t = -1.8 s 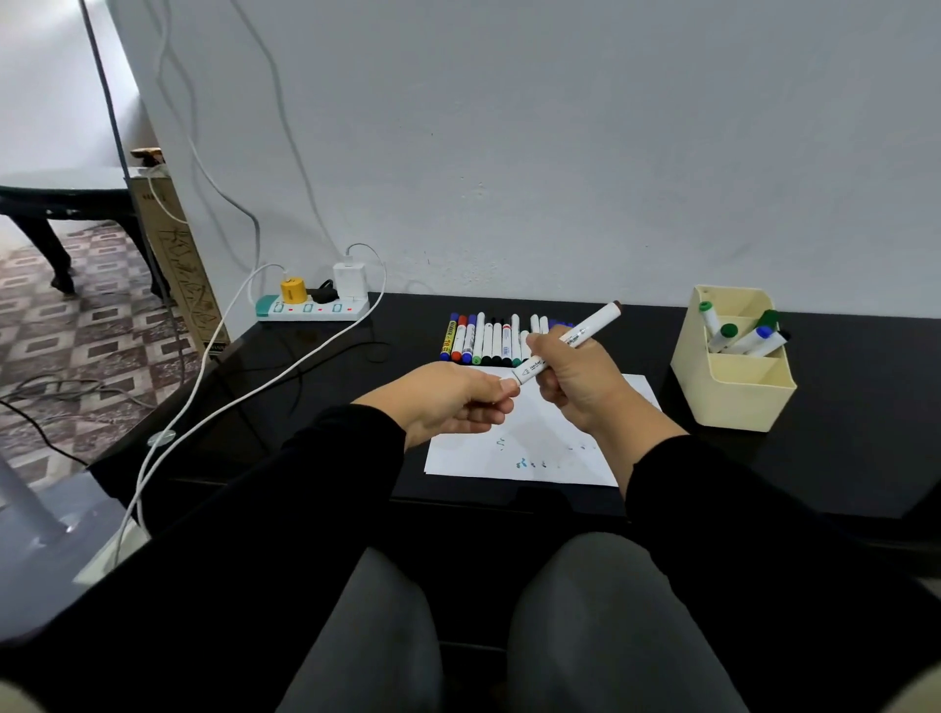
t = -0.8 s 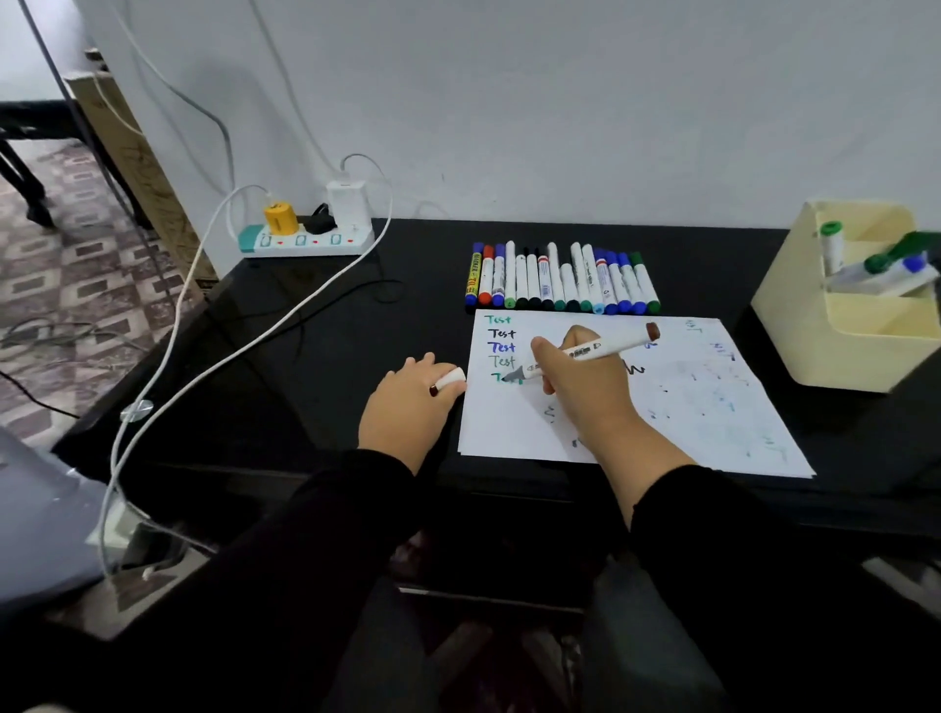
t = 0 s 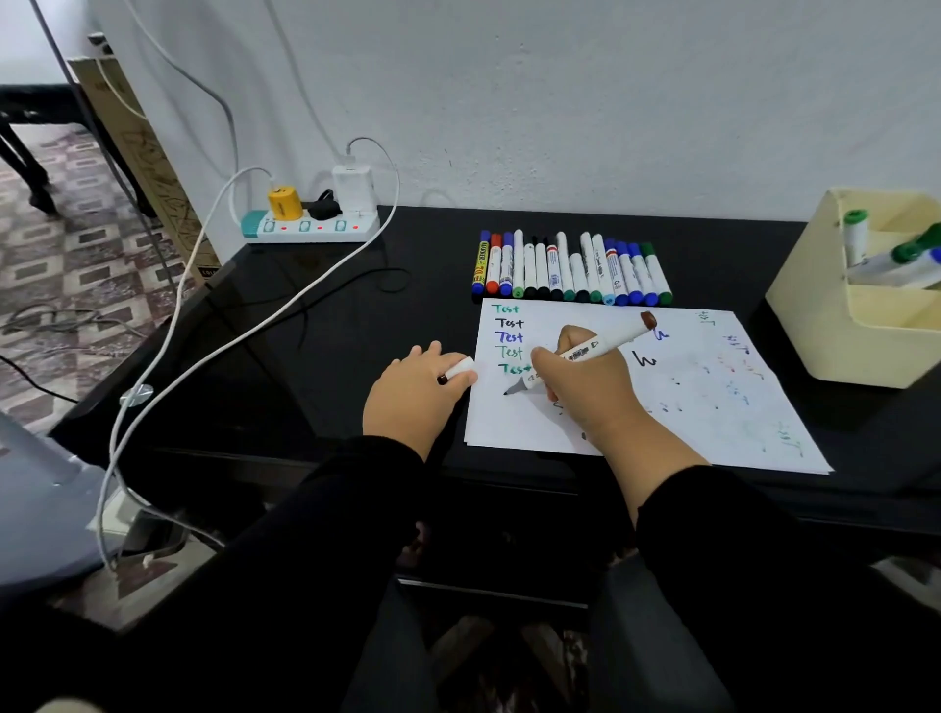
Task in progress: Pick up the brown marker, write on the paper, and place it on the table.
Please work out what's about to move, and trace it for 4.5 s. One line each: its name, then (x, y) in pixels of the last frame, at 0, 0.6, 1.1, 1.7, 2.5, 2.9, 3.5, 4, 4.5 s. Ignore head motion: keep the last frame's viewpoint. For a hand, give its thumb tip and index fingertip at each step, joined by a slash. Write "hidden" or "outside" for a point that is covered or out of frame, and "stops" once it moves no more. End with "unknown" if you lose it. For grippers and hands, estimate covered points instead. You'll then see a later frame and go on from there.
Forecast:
white marker with brown end: (584, 351) (604, 348) (616, 342) (645, 308) (639, 309) (625, 306) (555, 321) (736, 323) (764, 335)
white marker cap: (457, 370) (458, 370) (459, 370) (497, 355) (537, 347) (524, 333) (476, 325) (707, 286) (732, 305)
left hand: (467, 367)/(468, 353) (467, 367)/(464, 349) (468, 368)/(467, 351) (514, 360)/(506, 333) (545, 346)/(553, 365) (534, 340)/(539, 329) (477, 328)/(459, 283) (479, 362)/(441, 325) (479, 364)/(441, 329)
right hand: (539, 349)/(567, 362) (554, 350)/(584, 359) (567, 345)/(593, 354) (569, 296)/(595, 324) (561, 314)/(594, 331) (560, 303)/(574, 323) (575, 338)/(573, 331) (727, 359)/(744, 368) (757, 359)/(762, 368)

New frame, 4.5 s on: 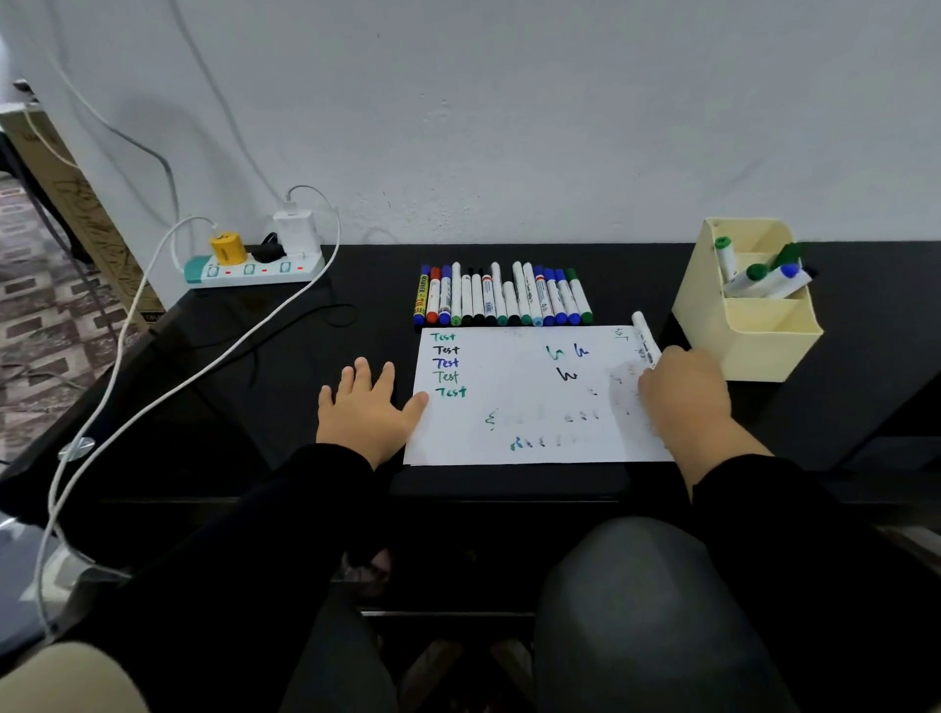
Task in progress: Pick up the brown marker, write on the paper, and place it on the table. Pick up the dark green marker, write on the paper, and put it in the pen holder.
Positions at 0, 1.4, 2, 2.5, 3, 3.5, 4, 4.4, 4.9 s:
dark green marker: (579, 295) (588, 273) (536, 338) (498, 353) (512, 348) (512, 336) (504, 338) (499, 341) (535, 337)
dark green marker cap: (572, 275) (582, 253) (489, 345) (453, 357) (466, 371) (476, 366) (469, 369) (462, 372) (403, 374)
left hand: (420, 390)/(385, 359) (421, 389)/(386, 356) (458, 362)/(422, 317) (460, 350)/(451, 331) (486, 373)/(473, 352) (487, 370)/(489, 385) (478, 371)/(483, 380) (473, 372)/(475, 387) (422, 369)/(412, 350)
right hand: (662, 366)/(669, 374) (587, 291)/(599, 299) (573, 325)/(549, 331) (532, 331)/(528, 345) (498, 325)/(494, 348) (485, 341)/(497, 345) (478, 344)/(489, 343) (469, 347)/(477, 349) (504, 319)/(517, 342)

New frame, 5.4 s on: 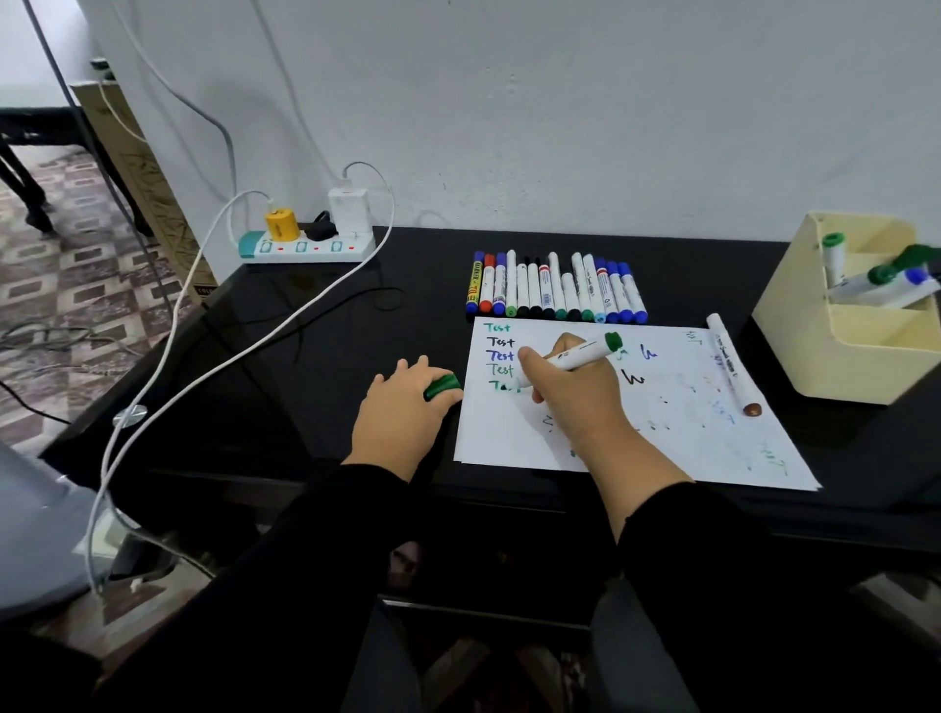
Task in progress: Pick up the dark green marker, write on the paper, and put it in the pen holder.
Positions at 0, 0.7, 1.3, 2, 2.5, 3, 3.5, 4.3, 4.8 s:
dark green marker: (566, 362) (556, 369) (563, 367) (569, 365) (591, 358) (609, 333) (577, 338) (571, 334) (586, 337)
dark green marker cap: (441, 387) (444, 385) (444, 385) (444, 385) (444, 386) (450, 359) (512, 371) (511, 351) (529, 350)
left hand: (456, 386)/(453, 372) (458, 383)/(451, 367) (458, 383)/(450, 368) (458, 383)/(448, 365) (460, 384)/(450, 365) (473, 356)/(462, 340) (542, 377)/(535, 352) (525, 349)/(535, 341) (493, 362)/(470, 320)
right hand: (525, 345)/(547, 372) (517, 360)/(545, 380) (528, 364)/(555, 378) (543, 365)/(566, 377) (557, 360)/(574, 368) (565, 312)/(579, 332) (532, 326)/(560, 343) (548, 324)/(559, 330) (566, 314)/(567, 332)

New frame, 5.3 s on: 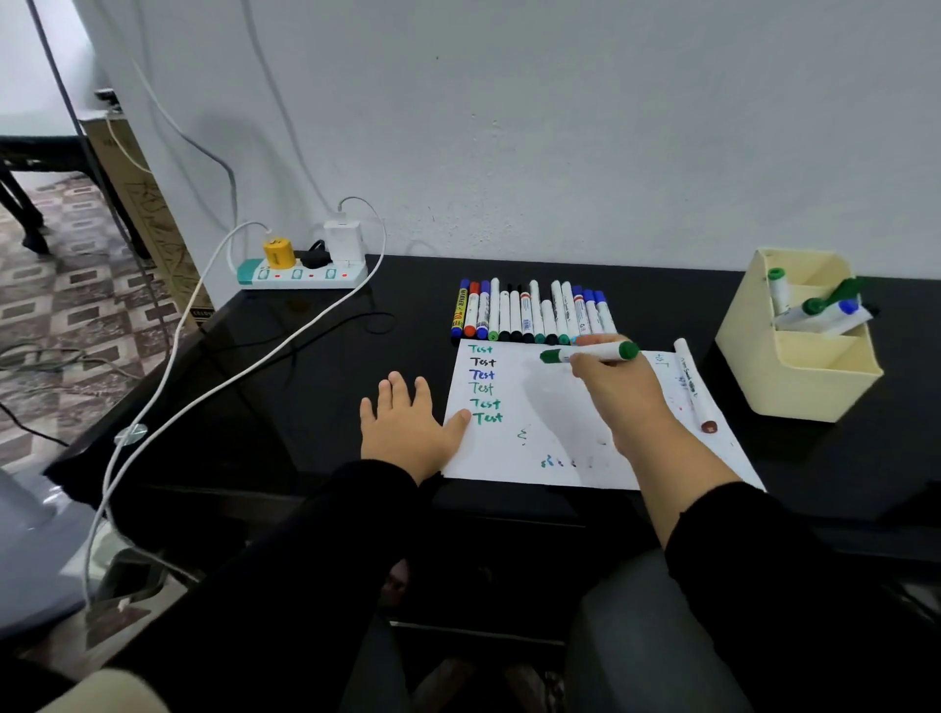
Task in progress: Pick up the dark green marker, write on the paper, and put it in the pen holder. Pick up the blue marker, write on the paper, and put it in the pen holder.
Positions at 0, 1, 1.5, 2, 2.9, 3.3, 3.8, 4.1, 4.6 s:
dark green marker: (590, 353) (784, 277) (781, 280) (779, 282) (795, 273) (795, 294) stops
right hand: (576, 354)/(573, 340) (772, 288)/(802, 282) unknown

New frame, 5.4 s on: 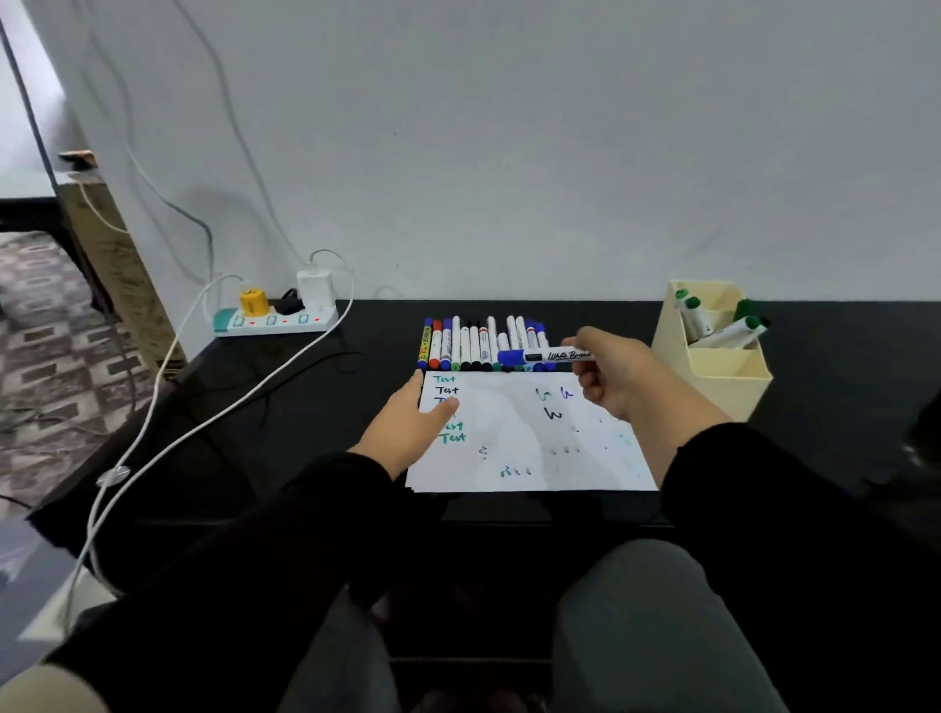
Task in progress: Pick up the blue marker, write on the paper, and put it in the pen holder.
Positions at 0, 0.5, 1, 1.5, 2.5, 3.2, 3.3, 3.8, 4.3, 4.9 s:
blue marker: (547, 356) (551, 356) (535, 362) (579, 353) (511, 406) (489, 422) (491, 423) (497, 420) (502, 419) (512, 413)
blue marker cap: (512, 357) (511, 385) (504, 392) (475, 389) (402, 425) stops
left hand: (457, 394)/(420, 365) (510, 379)/(516, 376) (505, 383)/(508, 403) (477, 380)/(481, 395) (405, 417)/(398, 402) (409, 425)/(403, 416) stops
right hand: (573, 346)/(559, 350) (524, 332)/(539, 366) (518, 357)/(522, 369) (555, 349)/(562, 355) (477, 398)/(496, 418) (449, 415)/(477, 429) (453, 417)/(480, 430) (462, 420)/(488, 428) (468, 419)/(496, 427) (481, 415)/(502, 421)

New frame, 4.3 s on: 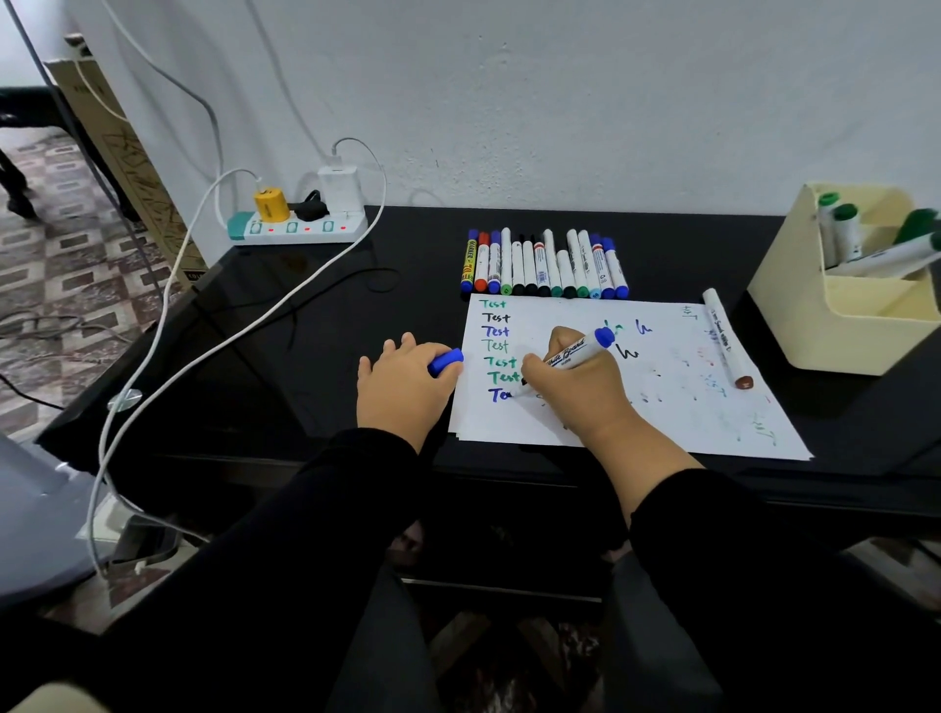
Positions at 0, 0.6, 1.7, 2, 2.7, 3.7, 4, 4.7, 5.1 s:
blue marker: (569, 357) (582, 351) (620, 277) (631, 274) (628, 280) (853, 218) (842, 230) (838, 242) (838, 242)
blue marker cap: (445, 362) (445, 362) (547, 319) (555, 302) (562, 299) hidden hidden hidden hidden
left hand: (454, 357)/(446, 344) (455, 358)/(445, 342) (565, 322)/(560, 304) (574, 302)/(573, 292) (576, 301)/(562, 278) (486, 352)/(456, 322) stops
right hand: (526, 355)/(563, 368) (542, 351)/(571, 361) (574, 268)/(615, 282) (590, 264)/(610, 273) (600, 251)/(610, 274) (838, 235)/(857, 236) (824, 251)/(868, 239) (702, 261)/(714, 256) (636, 271)/(642, 288)

